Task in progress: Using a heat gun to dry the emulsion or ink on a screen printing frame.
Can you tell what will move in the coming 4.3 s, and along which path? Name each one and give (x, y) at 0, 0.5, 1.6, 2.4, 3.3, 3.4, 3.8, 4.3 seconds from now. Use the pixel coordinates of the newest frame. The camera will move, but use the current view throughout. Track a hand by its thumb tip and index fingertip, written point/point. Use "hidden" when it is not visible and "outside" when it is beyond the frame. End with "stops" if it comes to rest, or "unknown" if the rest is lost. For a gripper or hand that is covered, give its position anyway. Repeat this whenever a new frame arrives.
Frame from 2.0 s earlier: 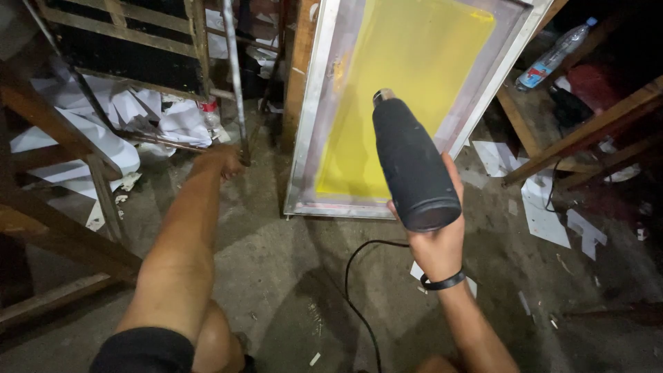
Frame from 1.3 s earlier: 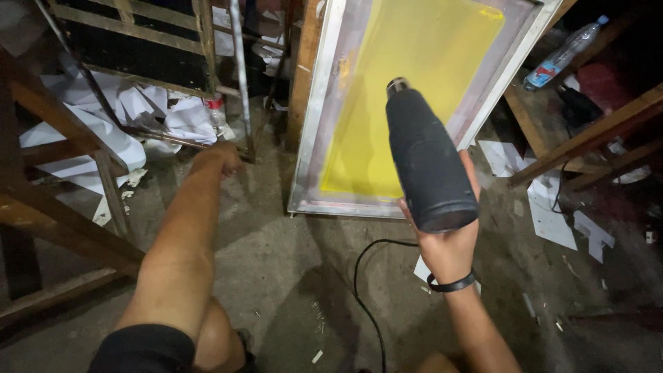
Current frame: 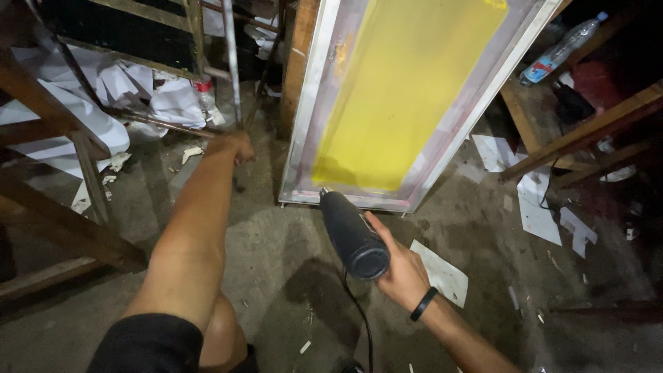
black heat gun: (352, 233) (367, 217) (432, 136) (538, 161) (487, 149) (468, 146) (491, 148) (554, 171)
left hand: (258, 161)/(246, 165) (254, 161)/(243, 158) (245, 159)/(243, 164) (250, 161)/(240, 163) (238, 154)/(229, 160) (235, 157)/(229, 163) (234, 159)/(228, 164) (249, 162)/(239, 166)
right hand: (371, 262)/(372, 212) (379, 254)/(394, 201) (414, 180)/(467, 147) (476, 192)/(519, 186) (422, 198)/(466, 180) (408, 200)/(455, 177) (433, 188)/(478, 173) (491, 193)/(506, 199)

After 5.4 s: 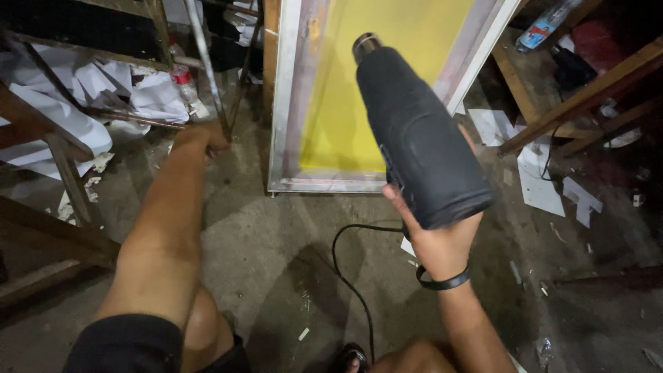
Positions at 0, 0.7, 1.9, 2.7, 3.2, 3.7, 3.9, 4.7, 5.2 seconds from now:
black heat gun: (418, 135) (489, 152) (379, 180) (445, 192) (430, 208) (374, 201) (361, 211) (404, 226) (431, 228)
left hand: (227, 149)/(218, 156) (244, 152)/(234, 155) (236, 148)/(227, 151) (245, 147)/(239, 153) (252, 150)/(233, 156) (246, 146)/(230, 153) (240, 147)/(228, 153) (255, 151)/(235, 157) (264, 152)/(249, 156)
right hand: (390, 186)/(439, 148) (449, 190)/(485, 171) (380, 220)/(432, 164) (425, 233)/(470, 180) (421, 247)/(456, 195) (384, 236)/(401, 184) (393, 244)/(378, 188) (421, 260)/(428, 209) (449, 265)/(455, 213)

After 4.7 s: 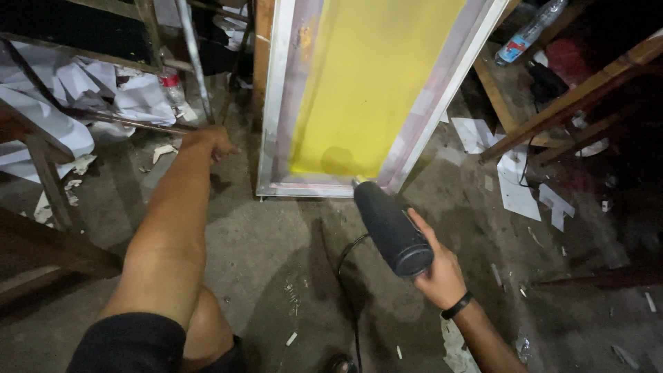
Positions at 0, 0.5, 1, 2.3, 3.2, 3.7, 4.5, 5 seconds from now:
black heat gun: (392, 228) (417, 230) (367, 225) (334, 234) (348, 210) (338, 228) (362, 235) (395, 238)
left hand: (244, 153)/(224, 159) (253, 155)/(238, 158) (245, 152)/(240, 156) (240, 151)/(225, 156) (233, 150)/(222, 152) (238, 150)/(225, 153) (241, 153)/(228, 159) (250, 154)/(237, 159)
right hand: (408, 261)/(414, 211) (435, 265)/(440, 215) (399, 261)/(384, 209) (357, 256)/(347, 209) (368, 242)/(368, 189) (363, 255)/(353, 206) (386, 261)/(377, 215) (412, 270)/(413, 220)

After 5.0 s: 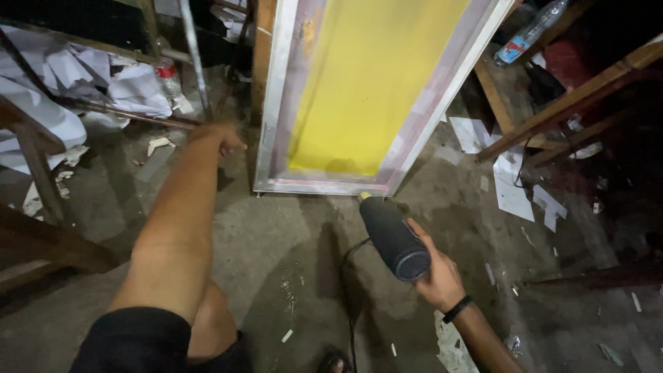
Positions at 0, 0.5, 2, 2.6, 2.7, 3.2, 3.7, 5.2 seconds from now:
black heat gun: (394, 237) (416, 235) (340, 248) (395, 246) (403, 245) (420, 245) (370, 239) (409, 144)
left hand: (247, 148)/(234, 154) (251, 149)/(238, 151) (228, 147)/(213, 152) (245, 149)/(232, 153) (248, 150)/(233, 155) (234, 158)/(249, 153) (227, 149)/(222, 155) (191, 144)/(187, 146)
right hand: (410, 269)/(412, 220) (438, 274)/(437, 225) (363, 273)/(356, 226) (422, 285)/(414, 229) (429, 283)/(424, 231) (441, 282)/(445, 234) (391, 265)/(389, 219) (380, 194)/(439, 139)

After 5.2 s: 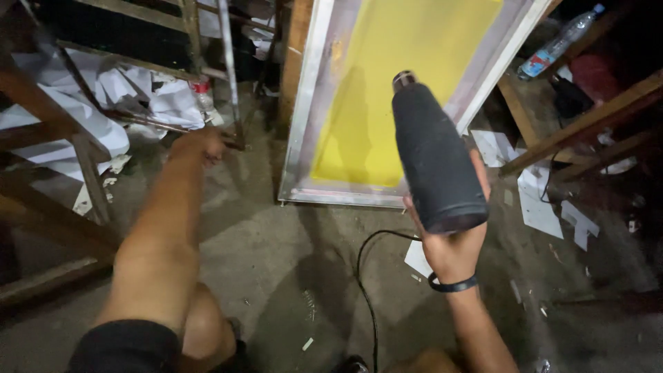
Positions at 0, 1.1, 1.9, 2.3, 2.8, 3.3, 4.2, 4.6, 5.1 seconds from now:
black heat gun: (436, 155) (552, 171) (516, 157) (469, 152) (411, 171) (480, 174) (461, 188) (401, 187) (415, 204)
left hand: (222, 154)/(218, 156) (240, 157)/(234, 161) (235, 153)/(227, 159) (231, 153)/(223, 161) (242, 146)/(225, 159) (251, 151)/(230, 160) (249, 154)/(240, 161) (230, 154)/(227, 163) (242, 157)/(236, 161)
right hand: (406, 203)/(466, 150) (492, 192)/(538, 188) (460, 188)/(497, 183) (420, 198)/(462, 178) (450, 193)/(450, 166) (443, 210)/(499, 181) (430, 226)/(489, 187) (427, 220)/(441, 181) (433, 244)/(443, 190)

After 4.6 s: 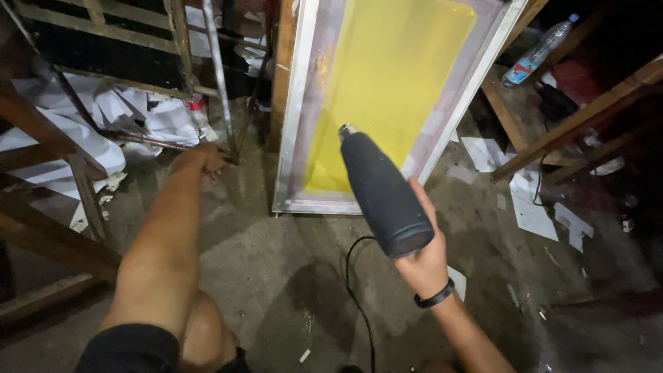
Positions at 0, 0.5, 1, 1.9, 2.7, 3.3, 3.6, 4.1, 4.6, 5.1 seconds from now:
black heat gun: (384, 193) (398, 208) (429, 211) (445, 221) (369, 221) (392, 233) (414, 237) (430, 243) (443, 250) (418, 245)
left hand: (222, 168)/(219, 177) (233, 170)/(228, 175) (238, 171)/(235, 174) (245, 173)/(243, 176) (215, 169)/(213, 178) (224, 178)/(222, 176) (233, 179)/(228, 183) (249, 178)/(245, 183) (254, 179)/(252, 180) (249, 177)/(246, 183)
right hand: (410, 223)/(423, 185) (417, 247)/(424, 194) (423, 248)/(459, 201) (470, 241)/(476, 217) (376, 256)/(394, 205) (407, 266)/(417, 218) (422, 269)/(439, 224) (435, 275)/(456, 230) (450, 292)/(470, 241) (426, 277)/(441, 230)

